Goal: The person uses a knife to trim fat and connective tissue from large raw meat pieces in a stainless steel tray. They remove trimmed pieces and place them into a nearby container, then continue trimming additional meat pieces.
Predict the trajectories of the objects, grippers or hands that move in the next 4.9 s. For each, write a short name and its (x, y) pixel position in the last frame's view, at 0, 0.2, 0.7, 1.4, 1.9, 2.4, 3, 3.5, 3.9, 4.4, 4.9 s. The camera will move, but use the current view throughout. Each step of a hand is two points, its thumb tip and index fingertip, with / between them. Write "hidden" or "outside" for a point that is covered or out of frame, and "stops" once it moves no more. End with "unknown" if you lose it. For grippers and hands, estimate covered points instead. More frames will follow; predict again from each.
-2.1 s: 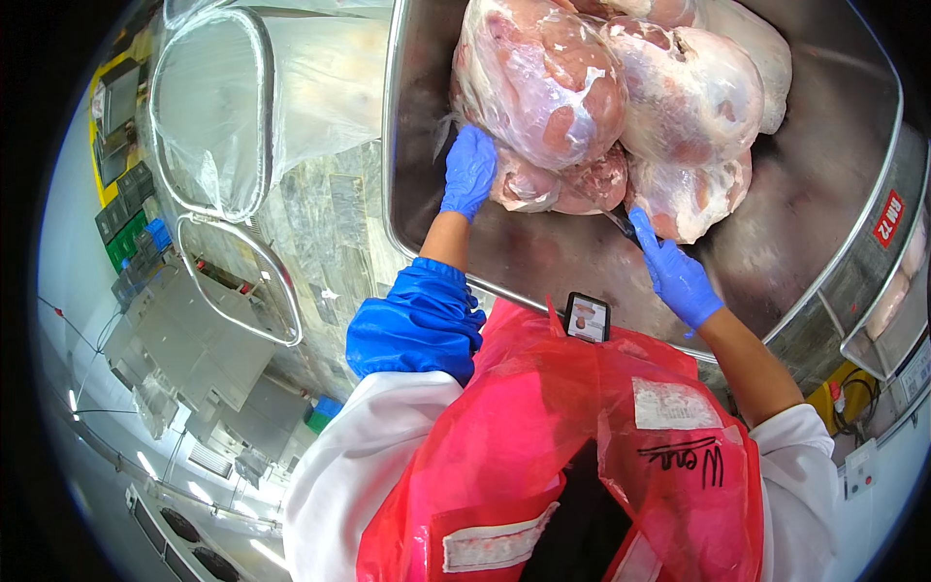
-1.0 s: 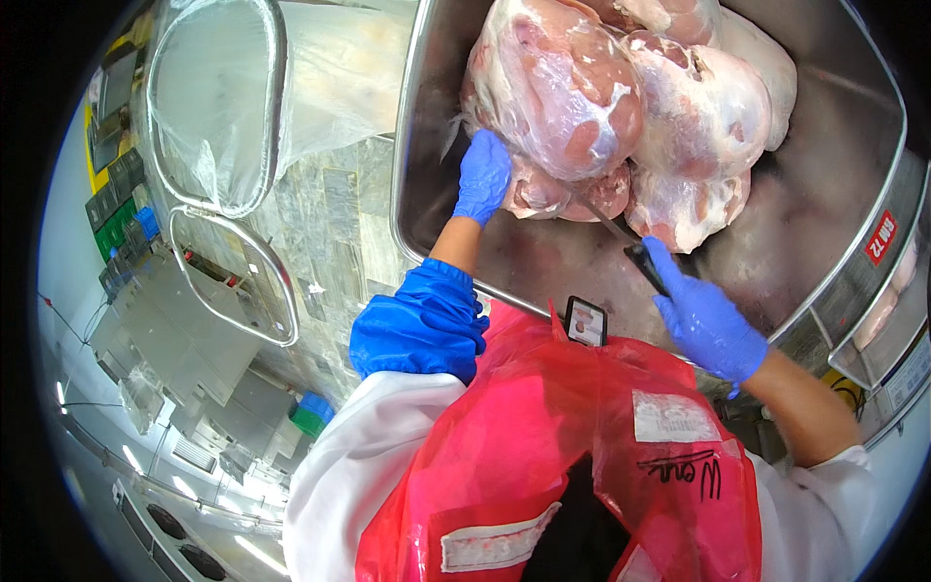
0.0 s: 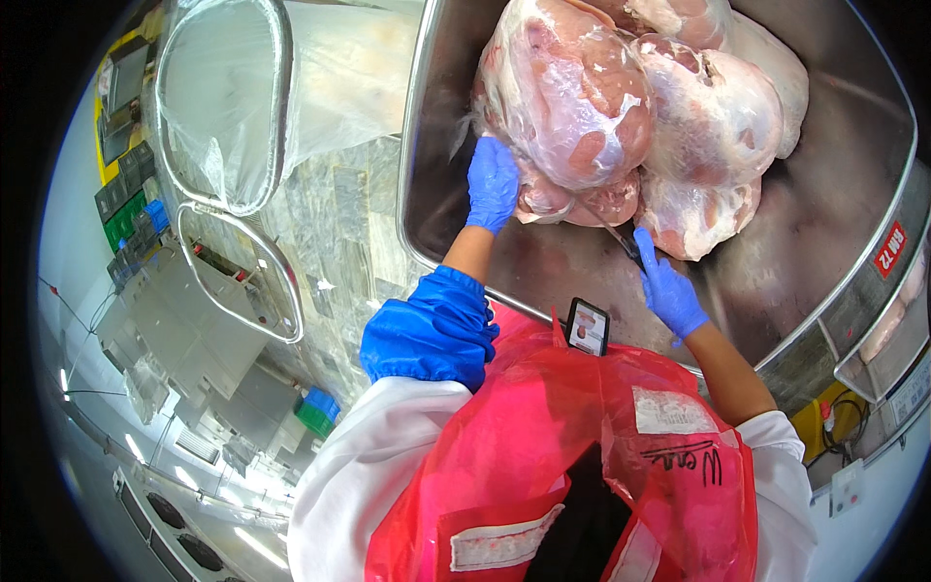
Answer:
black-handled knife: (614, 233) (618, 234) (592, 210) (605, 256) (604, 239) (612, 230) (603, 229) (603, 228) (598, 216) (592, 222) (597, 216)
left hand: (501, 146)/(499, 148) (501, 145)/(499, 146) (502, 142)/(502, 148) (510, 145)/(511, 152) (516, 146)/(515, 148) (512, 149)/(510, 152) (509, 149)/(511, 156) (507, 153)/(511, 159) (507, 156)/(509, 157) (499, 138)/(512, 150) (514, 145)/(524, 148)
right hand: (646, 276)/(645, 233) (650, 276)/(647, 228) (659, 298)/(640, 210) (645, 327)/(637, 264) (654, 319)/(645, 262) (657, 280)/(645, 237) (623, 274)/(641, 287) (614, 263)/(639, 265) (617, 249)/(644, 247) (634, 278)/(645, 275) (626, 261)/(660, 248)

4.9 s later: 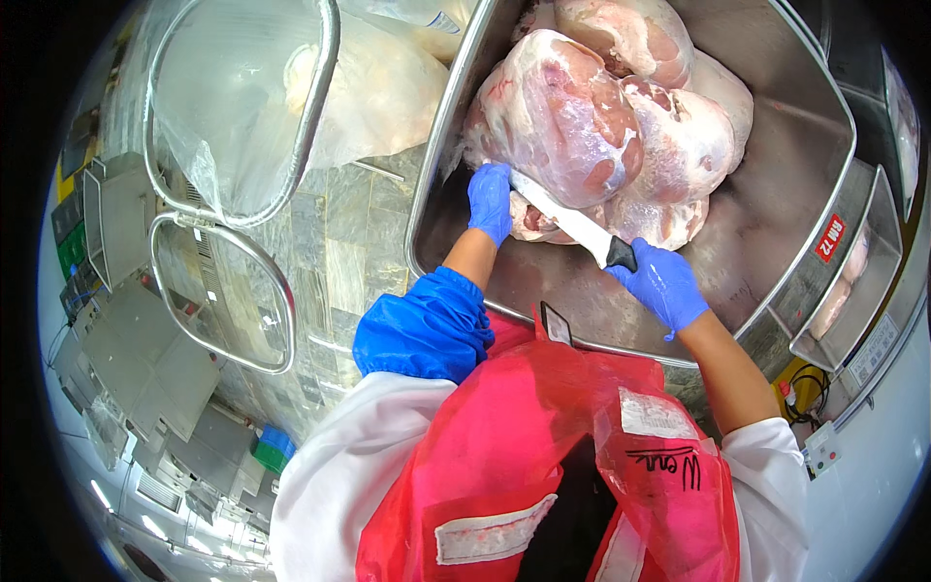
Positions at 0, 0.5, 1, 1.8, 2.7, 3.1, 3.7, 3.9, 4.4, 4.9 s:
black-handled knife: (586, 233) (573, 245) (580, 249) (633, 262) (630, 255) (620, 232) (609, 230) (619, 231) (644, 235) (620, 230)
left hand: (502, 169)/(510, 173) (488, 185)/(492, 189) (496, 183)/(501, 160) (474, 165)/(479, 168) (494, 203)/(486, 190) (530, 209)/(511, 200) (526, 211)/(513, 202) (529, 209)/(517, 200) (536, 215)/(526, 208) (528, 221)/(514, 213)
right hand: (614, 270)/(640, 257) (605, 281)/(631, 263) (606, 294)/(631, 286) (678, 322)/(670, 271) (674, 287)/(651, 236) (679, 269)/(649, 216) (673, 282)/(648, 227) (695, 289)/(658, 230) (685, 260)/(656, 222) (677, 278)/(650, 225)

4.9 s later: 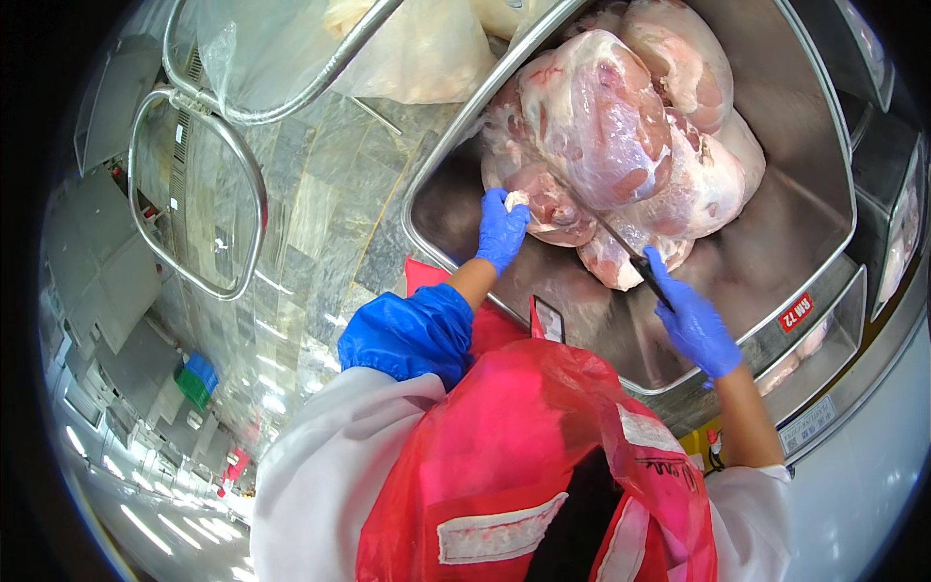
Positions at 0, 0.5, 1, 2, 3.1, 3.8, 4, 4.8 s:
black-handled knife: (623, 244) (610, 231) (607, 223) (621, 252) (655, 275) (611, 255) (633, 264) (627, 272)
left hand: (525, 208)/(512, 197) (534, 201)/(513, 178) (543, 204)/(520, 178) (527, 140)/(508, 121) (524, 181)/(516, 163) (535, 173)/(508, 158) (535, 178)/(505, 171) (546, 191)/(516, 182)
right hand: (662, 305)/(654, 249) (646, 306)/(644, 242) (647, 296)/(644, 232) (650, 337)/(654, 279) (692, 336)/(684, 281) (640, 300)/(633, 252) (662, 320)/(660, 262) (661, 331)/(660, 280)

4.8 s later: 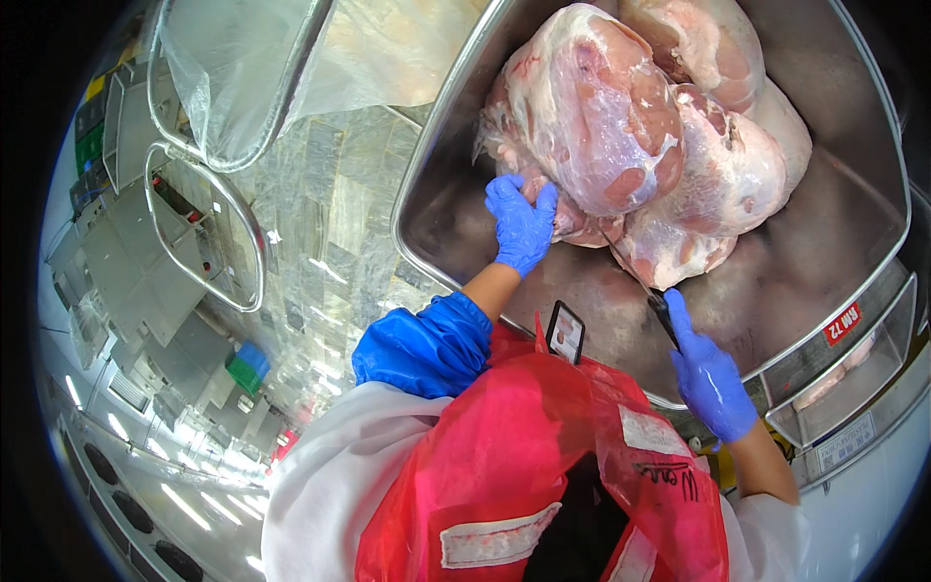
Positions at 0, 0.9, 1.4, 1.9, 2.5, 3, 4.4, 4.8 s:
black-handled knife: (640, 282) (627, 265) (632, 262) (622, 249) (533, 174) (574, 212) (615, 241) (562, 200)
left hand: (552, 191)/(520, 183) (558, 195)/(528, 181) (560, 191)/(527, 177) (565, 199)/(536, 183) (576, 192)/(541, 175) (583, 197)/(550, 174) (560, 195)/(533, 180) (565, 199)/(542, 183)
right hand: (677, 350)/(677, 293) (651, 319)/(649, 265) (666, 321)/(657, 254) (644, 291)/(642, 246) (601, 218)/(579, 178) (643, 288)/(611, 206) (655, 291)/(633, 238) (627, 246)/(586, 197)

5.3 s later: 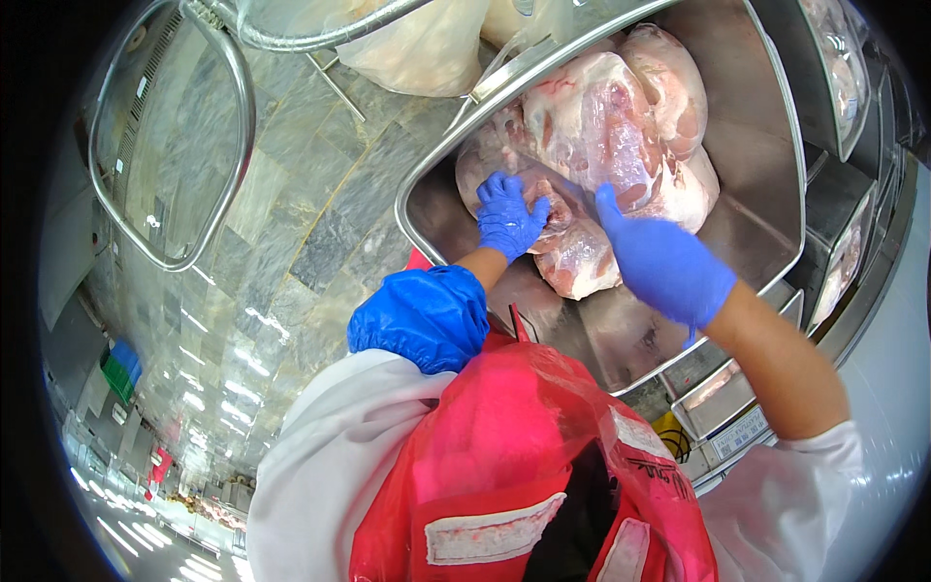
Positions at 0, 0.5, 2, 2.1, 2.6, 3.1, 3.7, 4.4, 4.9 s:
black-handled knife: (582, 199) (599, 252) (577, 244) (579, 242) (574, 171) (588, 239) (554, 140) (573, 161) (586, 219)
left hand: (538, 202)/(523, 184) (533, 201)/(512, 181) (525, 201)/(505, 183) (520, 200)/(501, 182) (532, 201)/(511, 183) (528, 205)/(511, 185) (533, 206)/(515, 186) (536, 210)/(522, 189) (538, 212)/(525, 193)
right hand: (631, 254)/(607, 193) (632, 304)/(624, 259) (596, 283)/(600, 250) (598, 283)/(601, 246) (618, 199)/(607, 180) (612, 279)/(609, 237) (620, 153)/(606, 145) (630, 188)/(605, 149) (608, 248)/(607, 212)

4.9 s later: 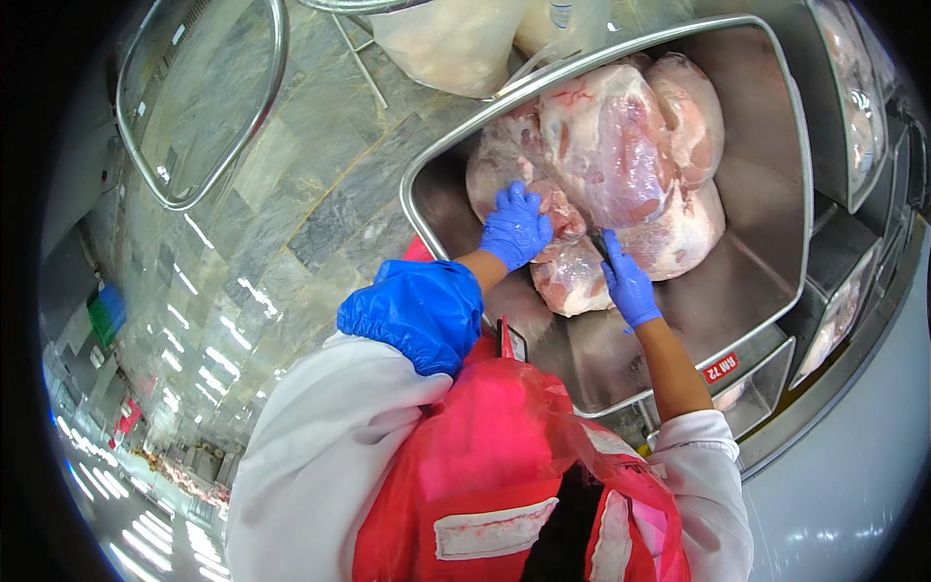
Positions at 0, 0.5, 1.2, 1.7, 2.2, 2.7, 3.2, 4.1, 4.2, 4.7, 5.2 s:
black-handled knife: (594, 234) (626, 219) (616, 257) (598, 184) (615, 229) (624, 219) (601, 199) (613, 248) (617, 244) (622, 226) (605, 244)
left hand: (547, 221)/(537, 201) (549, 223)/(538, 201) (547, 219)/(536, 192) (545, 222)/(534, 199) (549, 219)/(536, 196) (550, 221)/(538, 199) (549, 213)/(537, 195) (521, 162)/(517, 134) (517, 160)/(516, 136) (516, 155)/(506, 145) (517, 158)/(507, 154)
right hand: (610, 267)/(614, 231) (691, 274)/(667, 223) (645, 303)/(640, 260) (679, 231)/(628, 190) (665, 278)/(640, 230) (677, 257)/(640, 215) (646, 251)/(623, 207) (637, 294)/(635, 246) (650, 303)/(643, 249) (659, 287)/(649, 229) (634, 303)/(630, 245)

